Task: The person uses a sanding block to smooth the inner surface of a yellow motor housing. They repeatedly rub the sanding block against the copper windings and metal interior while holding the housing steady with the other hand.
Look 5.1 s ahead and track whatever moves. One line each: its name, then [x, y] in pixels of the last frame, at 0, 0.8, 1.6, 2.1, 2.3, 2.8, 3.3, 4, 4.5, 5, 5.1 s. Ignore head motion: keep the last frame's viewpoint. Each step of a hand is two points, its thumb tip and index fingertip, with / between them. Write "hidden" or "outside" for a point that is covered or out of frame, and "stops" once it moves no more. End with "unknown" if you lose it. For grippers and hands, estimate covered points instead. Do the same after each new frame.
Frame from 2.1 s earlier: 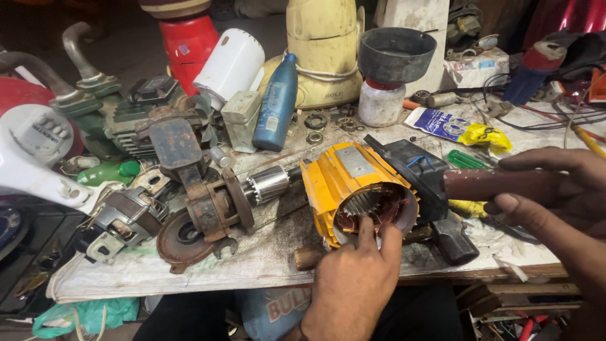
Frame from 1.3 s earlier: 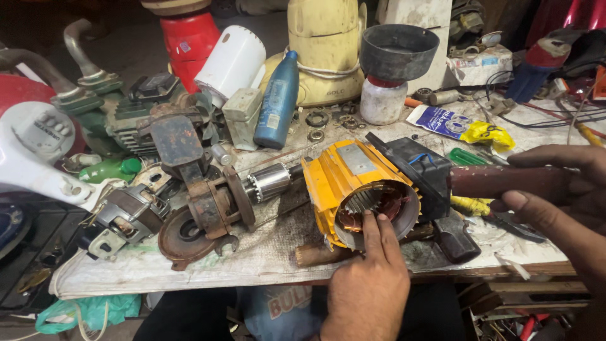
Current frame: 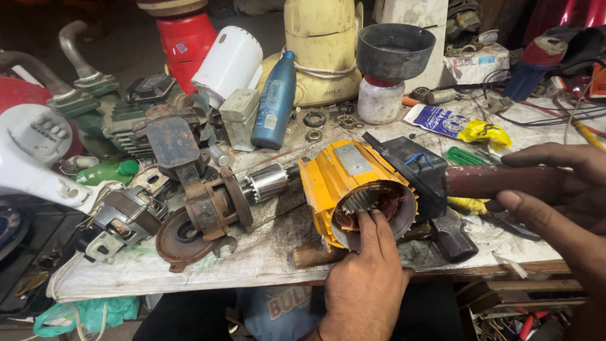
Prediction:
folded reddish-brown sandpaper: [504, 182] [483, 179] [490, 178] [491, 178] [495, 175] [492, 177] [487, 181] [498, 175] [501, 174] [489, 179] [491, 180]
left hand: [408, 282]/[372, 217] [407, 289]/[376, 218] [409, 290]/[379, 228] [437, 310]/[411, 252] [438, 312]/[411, 251] [433, 308]/[408, 246] [432, 307]/[405, 245] [433, 308]/[404, 245] [394, 272]/[358, 232] stops
right hand: [510, 198]/[517, 156] [485, 192]/[497, 160] [490, 192]/[503, 162] [496, 192]/[509, 160] [496, 192]/[509, 160] [496, 189]/[511, 157] [495, 193]/[509, 161] [499, 189]/[512, 158] [496, 190]/[505, 159] [490, 192]/[498, 164] [493, 194]/[501, 166]

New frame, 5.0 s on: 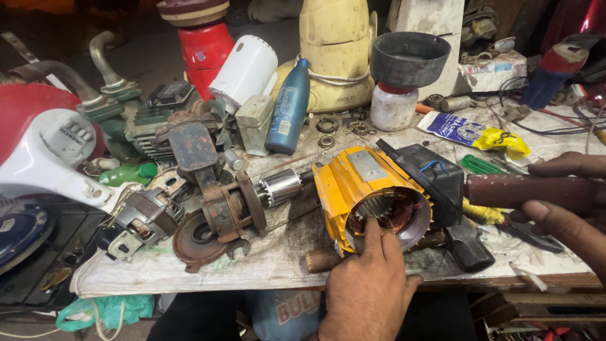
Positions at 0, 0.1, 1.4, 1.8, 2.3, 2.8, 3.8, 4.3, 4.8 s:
folded reddish-brown sandpaper: [529, 192] [531, 193] [536, 192] [534, 194] [531, 192] [536, 192] [534, 193] [534, 191] [504, 196]
left hand: [415, 287]/[382, 243] [417, 288]/[381, 241] [426, 310]/[388, 257] [418, 305]/[389, 248] [426, 305]/[391, 253] [409, 303]/[374, 244] [422, 309]/[383, 254] [412, 302]/[381, 248] [420, 304]/[375, 225]
right hand: [530, 206]/[539, 176] [534, 208]/[542, 178] [540, 209]/[552, 176] [534, 211]/[546, 175] [534, 210]/[543, 176] [535, 212]/[545, 175] [536, 206]/[547, 174] [535, 212]/[543, 173] [512, 212]/[522, 175]

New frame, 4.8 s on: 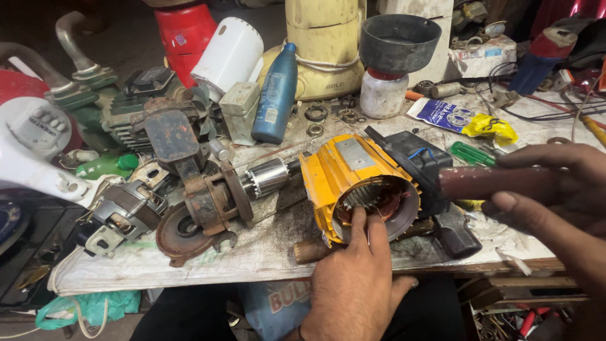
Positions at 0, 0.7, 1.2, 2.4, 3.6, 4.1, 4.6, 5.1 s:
folded reddish-brown sandpaper: [498, 183] [444, 242] [389, 262] stops
left hand: [414, 291]/[370, 214] [365, 261]/[367, 214] [353, 248]/[330, 148] [352, 251]/[338, 167] stops
right hand: [506, 198]/[516, 162] [435, 262]/[427, 207] [378, 286]/[369, 208] [374, 286]/[371, 212] [366, 278]/[365, 203] [371, 279]/[366, 207] [370, 284]/[364, 208] [365, 282]/[365, 209]

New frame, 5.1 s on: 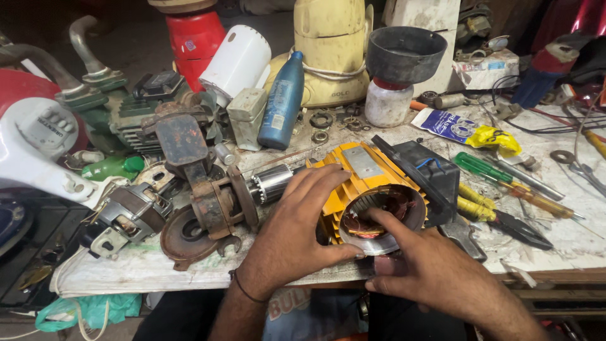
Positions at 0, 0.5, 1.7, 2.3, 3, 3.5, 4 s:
folded reddish-brown sandpaper: [391, 266] [389, 267] [398, 269] [389, 265] [432, 236] [433, 224] [434, 218]
left hand: [356, 254]/[343, 173] [353, 255]/[342, 172] [355, 255]/[344, 173] [356, 254]/[343, 172] [352, 253]/[343, 172] [352, 254]/[343, 171] [374, 258]/[347, 163]
right hand: [368, 286]/[368, 214] [365, 289]/[365, 214] [372, 292]/[366, 221] [365, 285]/[357, 208] [441, 259]/[432, 216] [443, 231]/[439, 183] [442, 233]/[445, 172]

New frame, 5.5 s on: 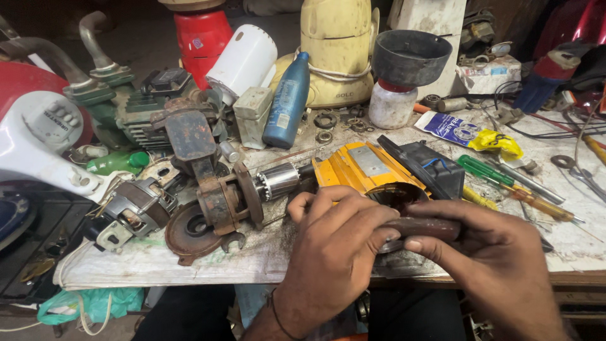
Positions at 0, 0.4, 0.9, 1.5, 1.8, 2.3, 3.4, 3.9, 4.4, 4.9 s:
folded reddish-brown sandpaper: [419, 229] [420, 220] [405, 225] [400, 222] [422, 216] [419, 234] [419, 225] [420, 218] [425, 229] [412, 225]
left hand: [391, 235]/[391, 216] [396, 246]/[383, 194] [386, 240]/[386, 200] [384, 230]/[379, 193] [375, 230]/[382, 212] [369, 253]/[373, 250] [382, 240]/[377, 196] [370, 247]/[374, 241] [387, 244]/[382, 231] [390, 246]/[374, 230]
right hand: [419, 247]/[417, 213] [436, 237]/[440, 218] [422, 254]/[421, 214] [431, 241]/[435, 202] [466, 223]/[458, 192] [440, 240]/[426, 219] [460, 223]/[459, 193] [455, 232]/[459, 202] [446, 251]/[447, 220] [452, 229]/[445, 210]

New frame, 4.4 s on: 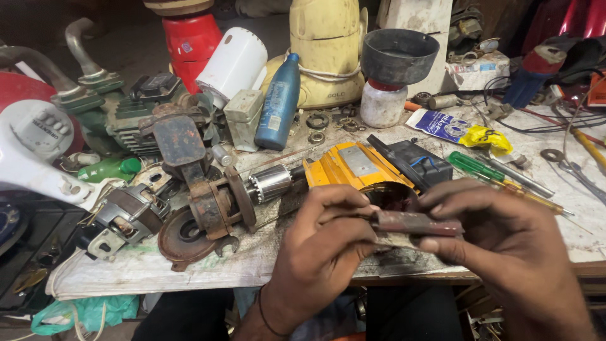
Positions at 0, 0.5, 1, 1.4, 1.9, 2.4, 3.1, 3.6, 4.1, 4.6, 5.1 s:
folded reddish-brown sandpaper: [415, 227] [403, 223] [394, 227] [396, 222] [407, 230] [396, 225] [400, 233] [403, 234] [421, 227] hidden hidden
left hand: [377, 244]/[371, 231] [381, 245]/[365, 230] [365, 217]/[366, 199] [365, 221]/[357, 197] [363, 234]/[360, 212] [363, 227]/[365, 193] [373, 234]/[374, 208] [373, 229]/[378, 214] [368, 257]/[341, 169] [377, 251]/[350, 180] [378, 250]/[350, 180]
right hand: [437, 248]/[437, 217] [443, 226]/[437, 208] [423, 241]/[410, 208] [445, 223]/[425, 205] [453, 233]/[426, 207] [432, 257]/[404, 225] [414, 257]/[407, 217] [406, 250]/[403, 225] [425, 246]/[415, 210] [370, 222]/[372, 215] [363, 215]/[369, 215]

